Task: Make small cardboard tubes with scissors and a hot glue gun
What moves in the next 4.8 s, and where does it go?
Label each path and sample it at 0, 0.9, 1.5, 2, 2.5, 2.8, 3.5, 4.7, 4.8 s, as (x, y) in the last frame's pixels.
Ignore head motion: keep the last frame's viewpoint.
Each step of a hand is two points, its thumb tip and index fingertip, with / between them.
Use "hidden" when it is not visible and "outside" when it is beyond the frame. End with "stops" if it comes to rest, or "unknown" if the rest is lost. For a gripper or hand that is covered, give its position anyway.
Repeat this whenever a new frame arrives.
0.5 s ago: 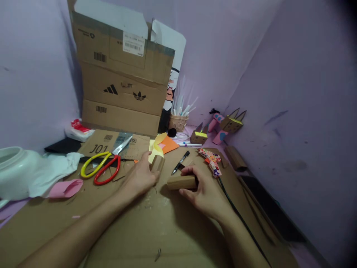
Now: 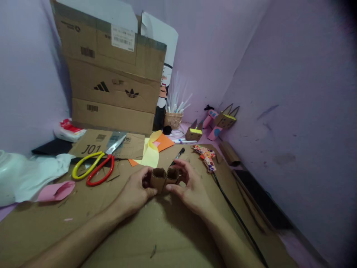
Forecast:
long cardboard tube: (172, 176) (171, 179) (170, 179) (172, 185) (175, 192) (167, 174) (168, 180) stops
long cardboard tube: (158, 179) (157, 180) (157, 180) (156, 196) (157, 208) (152, 173) (154, 180) stops
left hand: (158, 191)/(161, 176) (158, 191)/(161, 185) (157, 193)/(162, 187) (150, 187)/(165, 174) (152, 195)/(157, 176) (156, 184)/(157, 174) (156, 192)/(158, 186) stops
right hand: (167, 187)/(173, 161) (165, 189)/(164, 179) (166, 189)/(164, 179) (175, 193)/(165, 172) (171, 196)/(170, 178) (164, 187)/(167, 169) (164, 191)/(161, 175) stops

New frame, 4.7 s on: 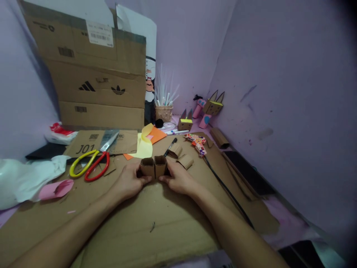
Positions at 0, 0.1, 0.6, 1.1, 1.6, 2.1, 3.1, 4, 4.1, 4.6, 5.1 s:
long cardboard tube: (160, 167) (160, 167) (164, 166) (157, 166) (157, 167) (158, 165) (182, 143) (173, 130) stops
long cardboard tube: (147, 168) (148, 168) (153, 170) (146, 170) (147, 170) (146, 166) (169, 144) (161, 134) stops
short cardboard tube: (174, 152) (174, 152) (174, 152) (174, 152) (174, 152) (174, 152) (174, 152) (174, 152) (173, 154) (164, 166) (154, 180)
short cardboard tube: (186, 162) (186, 162) (186, 162) (186, 162) (186, 162) (186, 162) (186, 162) (182, 158) (183, 161) (193, 153) (167, 155)
left hand: (151, 177)/(152, 174) (151, 177)/(152, 174) (148, 179)/(153, 175) (154, 169)/(150, 172) (155, 171)/(152, 172) (151, 175)/(151, 169) (151, 168)/(148, 152) (166, 153)/(166, 152) (177, 146)/(172, 145) (174, 148)/(177, 141) (154, 188)/(164, 183)
right hand: (160, 179)/(154, 165) (161, 179)/(154, 165) (161, 179)/(156, 169) (154, 173)/(151, 171) (152, 177)/(150, 172) (151, 180)/(150, 167) (168, 152)/(172, 143) (179, 149)/(191, 156) (177, 152)/(188, 156) (188, 158)/(187, 141) (165, 148)/(169, 143)

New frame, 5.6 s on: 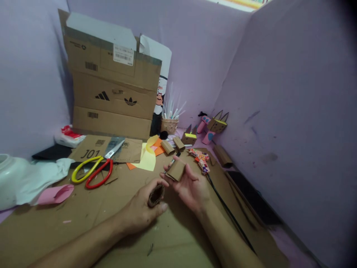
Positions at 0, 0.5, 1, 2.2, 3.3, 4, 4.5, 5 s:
short cardboard tube: (156, 196) (155, 190) (159, 194) (155, 190) (160, 190) (160, 186) (157, 183) (154, 180)
short cardboard tube: (176, 170) (176, 169) (171, 172) (164, 178) (164, 173) (163, 173) (163, 174) (170, 169)
left hand: (166, 207)/(168, 190) (165, 206)/(167, 190) (169, 209)/(173, 195) (166, 201)/(166, 180) (167, 185)/(167, 183) (169, 187)/(168, 178) (164, 193)/(166, 177) (163, 188)/(163, 175)
right hand: (185, 162)/(179, 158) (181, 166)/(180, 151) (176, 172)/(174, 155) (171, 179)/(167, 166) (166, 173)/(163, 167) (162, 180)/(162, 165) (161, 182)/(162, 165) (167, 173)/(170, 164)

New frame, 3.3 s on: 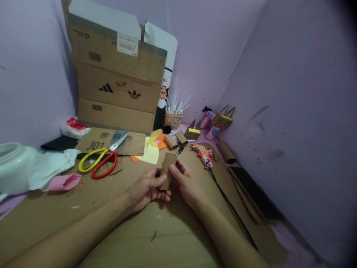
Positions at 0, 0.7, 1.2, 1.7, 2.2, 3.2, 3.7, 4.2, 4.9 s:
short cardboard tube: (164, 181) (164, 177) (161, 174) (158, 171) (152, 167) (153, 169) (160, 179) (154, 183) (155, 169)
short cardboard tube: (169, 164) (167, 164) (166, 165) (174, 160) (175, 161) (170, 164) (168, 167) (159, 173) (165, 176)
left hand: (171, 176)/(170, 175) (172, 179)/(171, 170) (167, 185)/(170, 170) (167, 180)/(167, 168) (163, 172)/(160, 165) (162, 175)/(160, 165) (170, 186)/(170, 177) unknown
right hand: (170, 165)/(167, 159) (166, 172)/(166, 158) (165, 174)/(166, 158) (171, 166)/(174, 157) (169, 167)/(172, 158) (168, 168)/(166, 162) (168, 173)/(164, 161) (158, 181)/(156, 169) (155, 183)/(151, 171)

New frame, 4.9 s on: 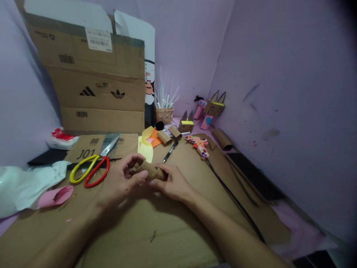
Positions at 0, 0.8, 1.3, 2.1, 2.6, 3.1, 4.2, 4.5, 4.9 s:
short cardboard tube: (145, 170) (143, 167) (145, 169) (144, 170) (145, 172) (149, 182) (156, 193) (155, 189) (142, 167)
left hand: (149, 172)/(146, 162) (146, 168)/(141, 156) (147, 171)/(143, 159) (148, 173)/(144, 161) (148, 178)/(149, 166) (148, 190)/(155, 173) (155, 199)/(166, 178) (154, 195)/(163, 176) (149, 168)/(144, 156)
right hand: (149, 183)/(144, 171) (150, 189)/(153, 172) (151, 184)/(151, 159) (152, 185)/(149, 162) (158, 181)/(150, 162) (161, 184)/(155, 157) (156, 200)/(151, 158) (153, 197)/(152, 157) (149, 185)/(152, 164)

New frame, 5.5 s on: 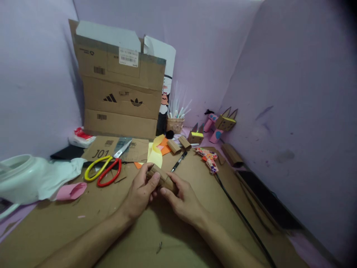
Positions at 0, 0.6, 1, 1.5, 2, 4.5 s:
short cardboard tube: (156, 175) (156, 177) (156, 177) (156, 177) (157, 172) (92, 144)
right hand: (162, 190)/(158, 173) (163, 190)/(162, 170) (161, 190)/(161, 171) (162, 190)/(162, 170) (168, 179)/(162, 171) unknown

